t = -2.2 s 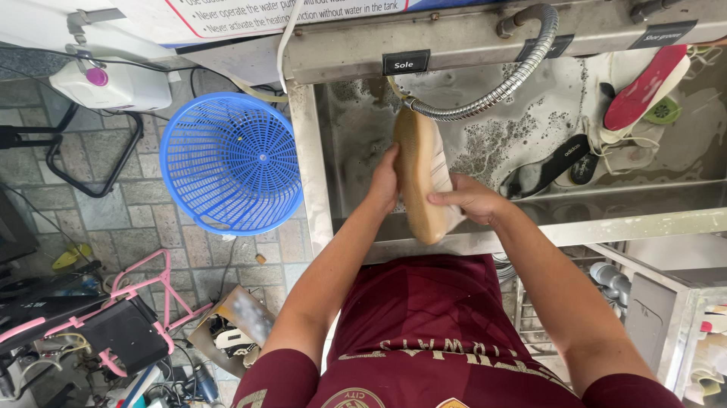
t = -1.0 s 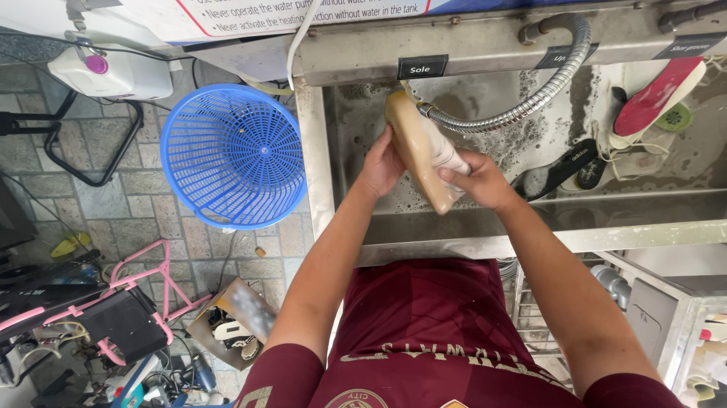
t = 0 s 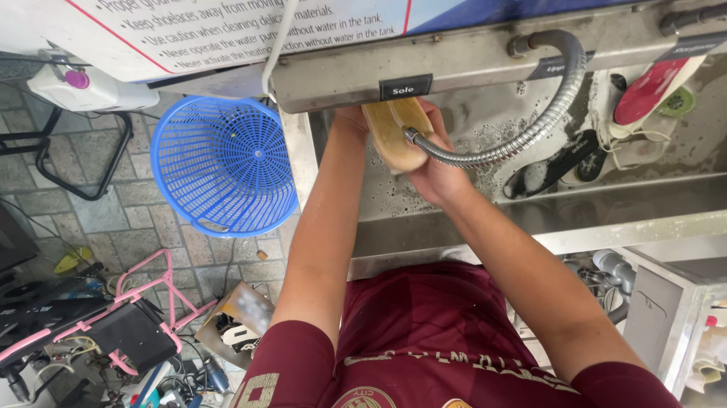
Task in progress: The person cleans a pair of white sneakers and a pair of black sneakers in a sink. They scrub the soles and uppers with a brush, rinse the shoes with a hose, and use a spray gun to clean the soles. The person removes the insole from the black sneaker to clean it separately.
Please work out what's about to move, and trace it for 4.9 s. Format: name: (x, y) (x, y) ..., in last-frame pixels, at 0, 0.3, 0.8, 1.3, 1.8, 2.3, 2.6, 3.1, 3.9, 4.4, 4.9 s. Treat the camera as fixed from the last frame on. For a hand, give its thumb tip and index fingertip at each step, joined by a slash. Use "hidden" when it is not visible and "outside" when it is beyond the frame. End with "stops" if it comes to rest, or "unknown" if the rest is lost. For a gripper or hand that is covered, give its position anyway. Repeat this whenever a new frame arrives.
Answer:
white sneaker with tan gum sole: (400, 131) (404, 167) (394, 152) (417, 175) (436, 174) (440, 187) (426, 171) (398, 159) (411, 201) (404, 203) (430, 207)
left hand: (339, 61)/(376, 54) (347, 106)/(376, 95) (329, 82)/(361, 69) (361, 123)/(386, 112) (375, 119)/(401, 110) (362, 160)/(369, 134) (374, 206)/(361, 179) (407, 171)/(388, 132) (423, 253)/(386, 194) (409, 255)/(380, 195) (383, 255)/(370, 201)
right hand: (411, 130)/(408, 103) (433, 211)/(419, 158) (403, 172)/(408, 135) (449, 217)/(440, 171) (473, 217)/(458, 169) (555, 208)/(509, 159) (505, 134)/(468, 125) (427, 92)/(392, 77) (423, 139)/(397, 137) (421, 143)/(400, 138) (510, 183)/(472, 148)

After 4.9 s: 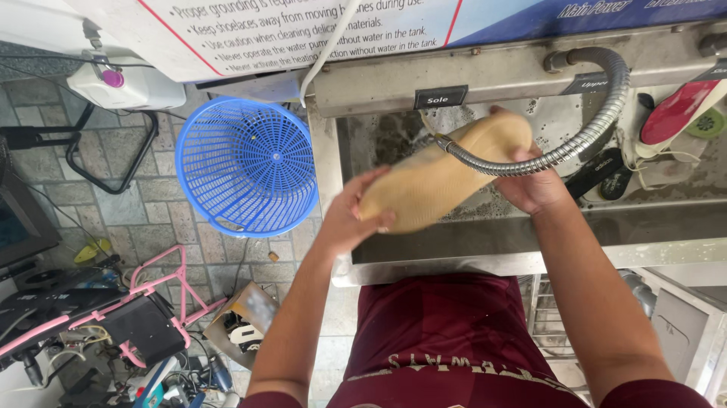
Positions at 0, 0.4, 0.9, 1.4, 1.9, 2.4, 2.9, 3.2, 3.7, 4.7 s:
white sneaker with tan gum sole: (445, 172) (463, 120) (470, 104) (464, 115) (454, 91) (400, 106) (386, 123) (406, 149) (474, 177) (609, 139)
left hand: (396, 219)/(386, 168) (363, 115)/(394, 92) (381, 50)/(404, 40) (375, 92)/(394, 77) (356, 61)/(378, 43) (329, 100)/(342, 80) (342, 140)/(345, 109) (354, 188)/(341, 142) (447, 224)/(426, 147) (591, 25)/(627, 34)
right hand: (526, 144)/(490, 117) (539, 108)/(495, 99) (524, 74)/(489, 71) (523, 114)/(497, 94) (540, 66)/(485, 64) (491, 48)/(442, 44) (462, 61)/(429, 62) (483, 92)/(440, 93) (558, 140)/(506, 135) (574, 146)/(563, 115)

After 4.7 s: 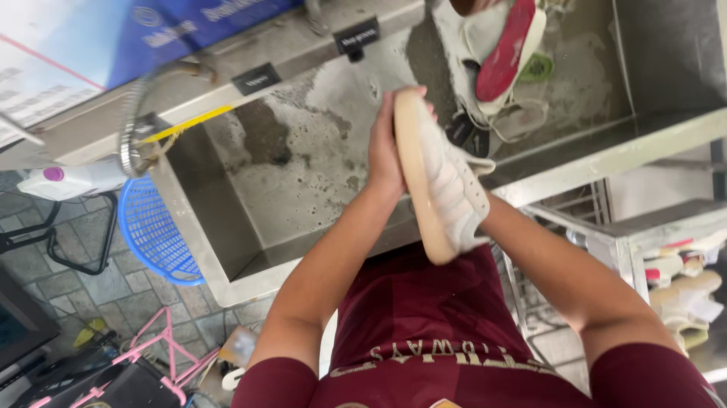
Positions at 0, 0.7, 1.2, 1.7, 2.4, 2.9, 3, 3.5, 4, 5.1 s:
white sneaker with tan gum sole: (441, 179) (477, 116) (463, 101) (449, 81) (449, 70) (442, 50) (441, 50) (444, 32) (460, 20) (469, 81)
left hand: (384, 94)/(420, 92) (429, 60)/(448, 53) (410, 35)/(427, 34) (407, 18)/(409, 25) (416, 11)/(419, 16) outside outside (451, 19)/(447, 20) (466, 77)/(454, 36) (475, 85)/(453, 55)
right hand: (421, 187)/(403, 164) (463, 92)/(443, 78) (451, 65)/(430, 54) (441, 36)/(420, 28) (499, 67)/(475, 61) (467, 54)/(472, 37) (464, 47)/(470, 29) outside outside (518, 20)/(517, 15)

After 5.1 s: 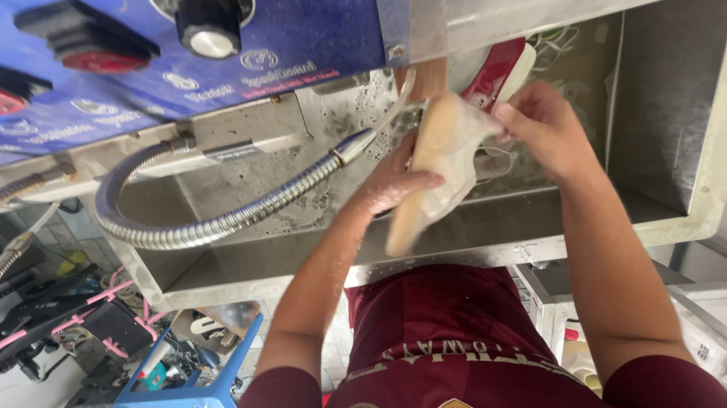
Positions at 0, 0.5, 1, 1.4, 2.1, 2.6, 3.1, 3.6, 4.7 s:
white sneaker with tan gum sole: (440, 168) (474, 179) (434, 150) (432, 145) (409, 100) (439, 137) (412, 87) (434, 120) (442, 178)
left hand: (440, 182)/(431, 127) (387, 133)/(433, 132) (410, 82)/(445, 97) (404, 55)/(434, 68) (385, 11)/(415, 20) (398, 43)/(425, 50) (378, 27)/(405, 31) (399, 37)/(425, 38) (367, 128)/(413, 112)
right hand: (499, 114)/(501, 101) (530, 207)/(535, 172) (430, 205)/(434, 157) (430, 184)/(438, 134) (404, 87)/(407, 58) (452, 159)/(452, 96) (414, 93)/(419, 64) (446, 156)/(452, 93) (496, 256)/(503, 182)

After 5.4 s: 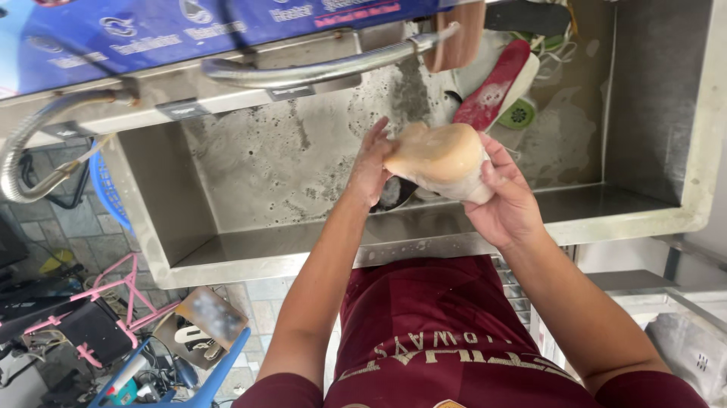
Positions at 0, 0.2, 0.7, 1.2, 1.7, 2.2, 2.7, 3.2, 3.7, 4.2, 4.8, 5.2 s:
white sneaker with tan gum sole: (440, 159) (421, 191) (301, 224) (268, 230) (308, 203) (311, 177) (312, 162) (302, 152) (316, 171) (327, 166) (316, 150) (323, 129)
left hand: (390, 142)/(385, 124) (386, 147)/(400, 150) (253, 216)/(274, 169) (234, 202)/(279, 164) (251, 198)/(235, 173) (305, 218)/(319, 216) (323, 165)/(328, 153) (298, 125)/(298, 111) (326, 165)/(330, 146) (336, 158)/(338, 138) (301, 137)/(308, 123) (296, 96)/(305, 90)
right hand: (489, 165)/(478, 137) (454, 189)/(435, 168) (347, 235)/(348, 206) (300, 275)/(286, 261) (316, 238)/(326, 202) (319, 191)/(331, 164) (300, 170)/(315, 145) (275, 175)/(292, 127) (310, 220)/(322, 166) (327, 209)/(325, 167) (341, 119)/(302, 124) (338, 88)/(306, 97)

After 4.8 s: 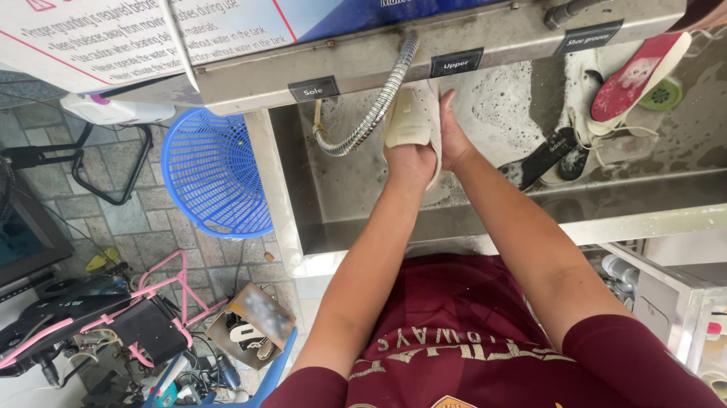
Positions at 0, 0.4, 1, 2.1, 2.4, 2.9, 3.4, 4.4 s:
white sneaker with tan gum sole: (415, 125) (421, 104) (415, 128) (433, 152) (432, 151) (429, 134) (423, 138) (393, 115)
left hand: (399, 110)/(407, 97) (396, 68)/(405, 63) (394, 112)/(404, 98) (433, 164)/(410, 134) (417, 141)/(415, 133) (419, 113)/(418, 110) (413, 146)/(386, 101) (379, 94)/(401, 87)
right hand: (457, 90)/(400, 97) (452, 59)/(407, 69) (457, 90)/(405, 96) (460, 135)/(461, 119) (453, 178)/(447, 173) (410, 104)/(398, 90) (402, 139)/(391, 126) (392, 77)/(385, 63)

